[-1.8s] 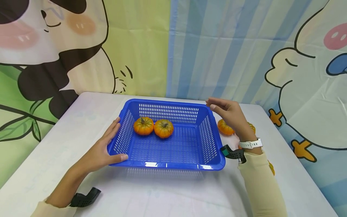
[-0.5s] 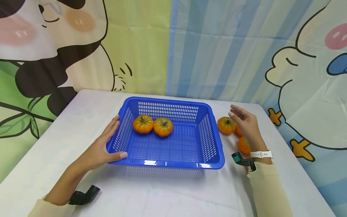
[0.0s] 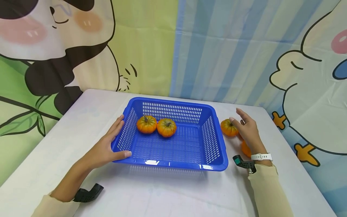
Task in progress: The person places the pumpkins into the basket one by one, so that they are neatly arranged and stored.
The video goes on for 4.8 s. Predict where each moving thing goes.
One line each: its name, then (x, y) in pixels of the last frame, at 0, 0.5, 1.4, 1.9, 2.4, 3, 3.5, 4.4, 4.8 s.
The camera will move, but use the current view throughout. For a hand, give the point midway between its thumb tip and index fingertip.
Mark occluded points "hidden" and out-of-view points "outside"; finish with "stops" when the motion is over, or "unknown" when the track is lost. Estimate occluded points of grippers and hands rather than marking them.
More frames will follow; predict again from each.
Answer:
small orange pumpkin: (229, 128) (228, 127) (225, 126) (225, 124) (228, 118) (229, 112) (226, 110) (213, 108) (207, 106)
right hand: (233, 113) (230, 118) (227, 124) (228, 121) (232, 115) (233, 109) (230, 108) (215, 106) (209, 104)

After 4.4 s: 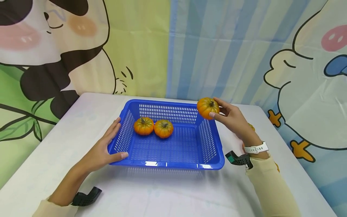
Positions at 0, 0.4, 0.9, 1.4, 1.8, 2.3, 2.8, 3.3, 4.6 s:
small orange pumpkin: (208, 108) (202, 106) (193, 108) (188, 112) (187, 116) (187, 120) (184, 122) (183, 126) (184, 129)
right hand: (210, 105) (204, 103) (195, 105) (188, 109) (187, 114) (187, 118) (183, 120) (181, 122) (181, 122)

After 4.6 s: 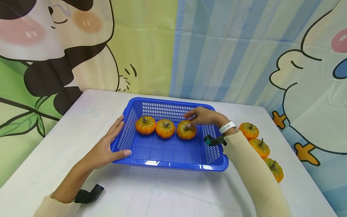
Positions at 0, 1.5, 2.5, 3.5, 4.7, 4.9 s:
right hand: (184, 122) (202, 114) (223, 124) (248, 137) (287, 155) (284, 159)

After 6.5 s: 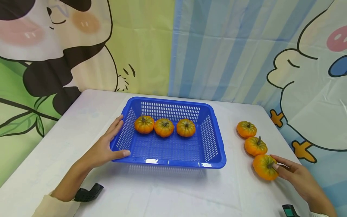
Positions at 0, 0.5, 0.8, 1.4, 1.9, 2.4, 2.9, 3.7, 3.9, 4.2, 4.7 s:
orange pumpkin with green top: (266, 167) (259, 161) (253, 158) (247, 149) (240, 141) (236, 136) (227, 131) (210, 118) (203, 115) (195, 115) (183, 116)
right hand: (272, 162) (265, 155) (258, 153) (253, 143) (248, 135) (243, 130) (233, 125) (215, 111) (208, 107) (200, 107) (186, 108)

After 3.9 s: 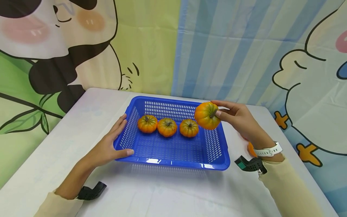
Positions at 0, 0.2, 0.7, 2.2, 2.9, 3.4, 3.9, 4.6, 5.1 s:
orange pumpkin with green top: (208, 116) (199, 115) (187, 116) (155, 133) (152, 137) (147, 139) (149, 142) (145, 147) (143, 147)
right hand: (212, 108) (204, 108) (190, 108) (154, 125) (148, 131) (143, 132) (144, 135) stops

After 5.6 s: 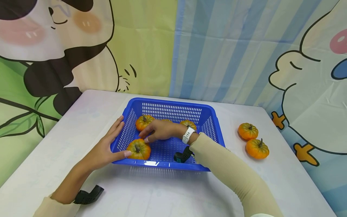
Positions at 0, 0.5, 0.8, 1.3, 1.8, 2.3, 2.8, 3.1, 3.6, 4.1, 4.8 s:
right hand: (140, 140) (141, 135) (141, 128) (144, 112) (161, 104) (183, 108) (203, 115) (214, 119) (233, 121) (246, 122) (269, 123)

